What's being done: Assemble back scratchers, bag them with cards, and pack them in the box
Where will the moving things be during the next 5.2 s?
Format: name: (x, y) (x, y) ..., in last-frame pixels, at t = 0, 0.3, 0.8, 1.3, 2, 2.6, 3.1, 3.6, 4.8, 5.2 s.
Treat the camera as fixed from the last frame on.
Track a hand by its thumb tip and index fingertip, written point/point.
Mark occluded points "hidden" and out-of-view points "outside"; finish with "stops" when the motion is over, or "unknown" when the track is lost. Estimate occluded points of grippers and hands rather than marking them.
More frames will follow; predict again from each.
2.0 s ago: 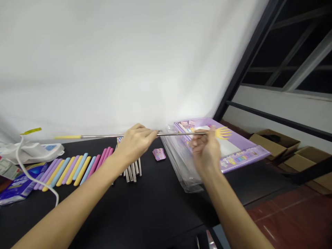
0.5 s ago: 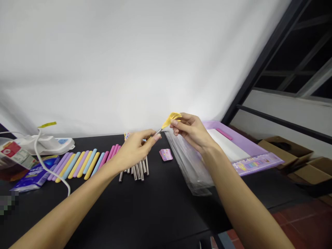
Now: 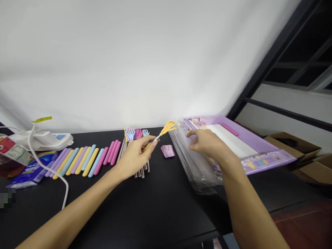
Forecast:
yellow back scratcher: (155, 140) (156, 141) (157, 141) (158, 141) (149, 137) (160, 134) (177, 142) (183, 140) (180, 140) (184, 139)
clear plastic bag: (193, 159) (193, 159) (193, 159) (193, 156) (159, 160) (143, 143) (128, 135) (128, 133) (129, 135) (124, 134)
left hand: (158, 142)/(159, 144) (160, 143)/(161, 145) (160, 144)/(161, 144) (160, 144)/(162, 145) (150, 130)/(158, 136) (143, 133)/(138, 120) (132, 127)/(119, 114) (133, 127)/(120, 115) (129, 127)/(118, 117) (126, 126)/(115, 118)
right hand: (194, 147)/(187, 138) (192, 146)/(187, 138) (192, 143)/(190, 140) (193, 142)/(189, 136) (154, 143)/(148, 142) (159, 141)/(156, 146) (181, 142)/(178, 145) (186, 140)/(186, 141) (181, 142)/(176, 137) (185, 142)/(181, 140)

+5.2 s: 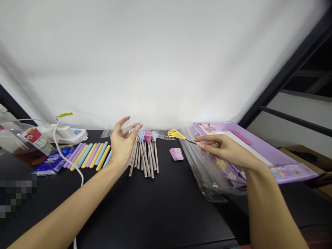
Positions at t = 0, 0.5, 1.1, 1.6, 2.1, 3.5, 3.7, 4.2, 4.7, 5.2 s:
yellow back scratcher: (196, 143) (192, 145) (194, 144) (191, 146) (186, 146) (162, 146) (155, 142) (151, 134) (151, 130) (155, 132)
clear plastic bag: (140, 133) (144, 134) (143, 134) (146, 134) (152, 135) (149, 136) (135, 128) (150, 134) (150, 126) (154, 127)
left hand: (141, 126)/(131, 117) (146, 128)/(136, 120) (144, 128)/(134, 120) (148, 130)/(135, 118) (155, 133)/(134, 113) (157, 136)/(154, 129) (147, 130)/(144, 123) (164, 145)/(165, 142) (163, 145)/(156, 141) (167, 158)/(162, 145)
right hand: (197, 145)/(192, 143) (194, 148)/(189, 145) (195, 145)/(191, 145) (194, 148)/(188, 146) (189, 149)/(184, 147) (168, 158)/(171, 151) (177, 161)/(173, 152) (165, 154)/(177, 148) (168, 161)/(165, 160) (167, 151)/(169, 143)

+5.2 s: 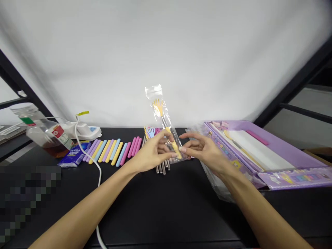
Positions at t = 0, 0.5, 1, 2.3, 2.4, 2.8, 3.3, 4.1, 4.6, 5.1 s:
yellow back scratcher: (167, 129) (163, 148) (169, 164) (175, 191) (175, 191) (176, 193) (176, 193) (177, 198) stops
clear plastic bag: (165, 124) (162, 143) (169, 160) (176, 188) (176, 188) (177, 189) (176, 189) (177, 193) stops
small pink-purple card: (187, 152) (187, 152) (187, 152) (188, 148) (188, 149) (186, 139) (171, 140) (176, 141) (177, 137) (176, 137)
left hand: (179, 155)/(174, 142) (158, 126)/(156, 122) (162, 139)/(153, 118) (176, 161)/(170, 128) (175, 161)/(171, 128) (177, 162)/(171, 127) (177, 162)/(169, 125) (181, 167)/(169, 123) (183, 166)/(167, 121) (181, 165)/(165, 121)
right hand: (179, 149)/(180, 141) (175, 165)/(181, 165) (183, 186)/(188, 181) (189, 156)/(181, 145) (189, 157)/(181, 146) (187, 142)/(186, 132) (179, 141)/(171, 136) (182, 137)/(176, 136) (179, 140)/(178, 131) (178, 143)/(181, 130)

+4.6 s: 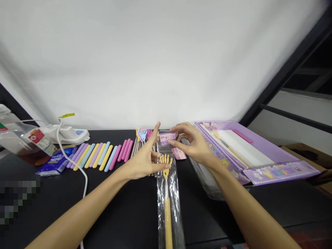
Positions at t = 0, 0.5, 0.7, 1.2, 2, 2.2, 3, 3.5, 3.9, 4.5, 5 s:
yellow back scratcher: (167, 202) (166, 201) (165, 201) (165, 207) (164, 208) (165, 209) (162, 202) (162, 199) (162, 198) (164, 189) (223, 128)
clear plastic bag: (168, 197) (167, 196) (167, 197) (167, 201) (167, 203) (168, 204) (164, 198) (163, 197) (163, 196) (165, 189) (217, 127)
small pink-purple card: (168, 139) (167, 138) (168, 137) (168, 140) (164, 144) (165, 143) (167, 141) (166, 141) (166, 141) (164, 133) (190, 94)
left hand: (173, 168)/(158, 123) (171, 167)/(156, 123) (173, 167)/(156, 123) (173, 169)/(159, 123) (172, 170)/(158, 123) (171, 170)/(159, 122) (171, 162)/(157, 126) (171, 161)/(162, 139) (169, 161)/(160, 136) (169, 153)/(161, 136) (201, 103)/(194, 106)
right hand: (170, 142)/(168, 133) (169, 145)/(172, 131) (169, 143)/(173, 133) (171, 139)/(175, 135) (169, 143)/(167, 140) (168, 145)/(164, 138) (170, 143)/(166, 137) (168, 141)/(167, 136) (173, 136)/(174, 131) (168, 140)/(172, 124) (212, 128)/(211, 121)

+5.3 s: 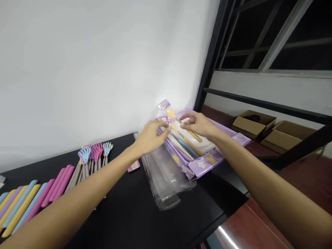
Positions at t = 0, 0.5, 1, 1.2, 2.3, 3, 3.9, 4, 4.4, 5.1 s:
yellow back scratcher: (184, 126) (185, 138) (182, 138) stops
clear plastic bag: (183, 124) (184, 136) (182, 138) stops
small pink-purple card: (164, 105) (168, 118) (160, 122) (158, 124) stops
metal rod with light blue claw: (106, 162) (106, 162) (106, 162) (106, 162) (97, 166) (94, 160) (109, 156) (107, 158) (101, 168) (97, 159)
light blue handle grip: (30, 207) (30, 207) (30, 207) (30, 207) (30, 207) (25, 181) (38, 197) (33, 200) (36, 208) (32, 198)
left hand: (171, 128)/(171, 128) (169, 134)/(171, 134) (82, 146)/(95, 146) (65, 168)/(78, 162) (31, 191)/(43, 184) (35, 183)/(41, 160) (54, 193)/(68, 177) (51, 195)/(66, 181) (58, 197)/(75, 191) (52, 193)/(59, 183)
right hand: (180, 127)/(178, 122) (177, 132)/(174, 130) (89, 121)/(93, 120) (80, 144)/(81, 142) (85, 171)/(86, 168) (82, 161)/(88, 162) (94, 145)/(96, 168) (90, 148)/(96, 171) (65, 166)/(89, 185) (88, 159)/(107, 157)

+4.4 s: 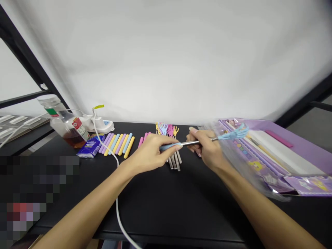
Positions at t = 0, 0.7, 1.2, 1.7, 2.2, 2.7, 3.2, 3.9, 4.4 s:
metal rod with light blue claw: (207, 140) (197, 133) (194, 138) (186, 136) (196, 126) (199, 125) (204, 124) (225, 126) (229, 128)
light blue handle grip: (167, 147) (163, 140) (170, 143) (169, 145) (164, 141) (131, 146) (131, 127) (159, 124) (174, 129)
left hand: (179, 146)/(181, 148) (171, 142)/(171, 138) (180, 143)/(175, 153) (177, 145)/(179, 141) (173, 139)/(171, 137) (179, 134)/(177, 131) (198, 126)/(196, 125) (208, 127)/(206, 123) (183, 132)/(179, 128)
right hand: (189, 128)/(198, 148) (200, 129)/(203, 134) (192, 136)/(193, 139) (182, 138)/(181, 139) (200, 119)/(199, 125) (235, 105)/(221, 118) (296, 105)/(262, 120) (302, 113)/(271, 124) (271, 118)/(274, 129)

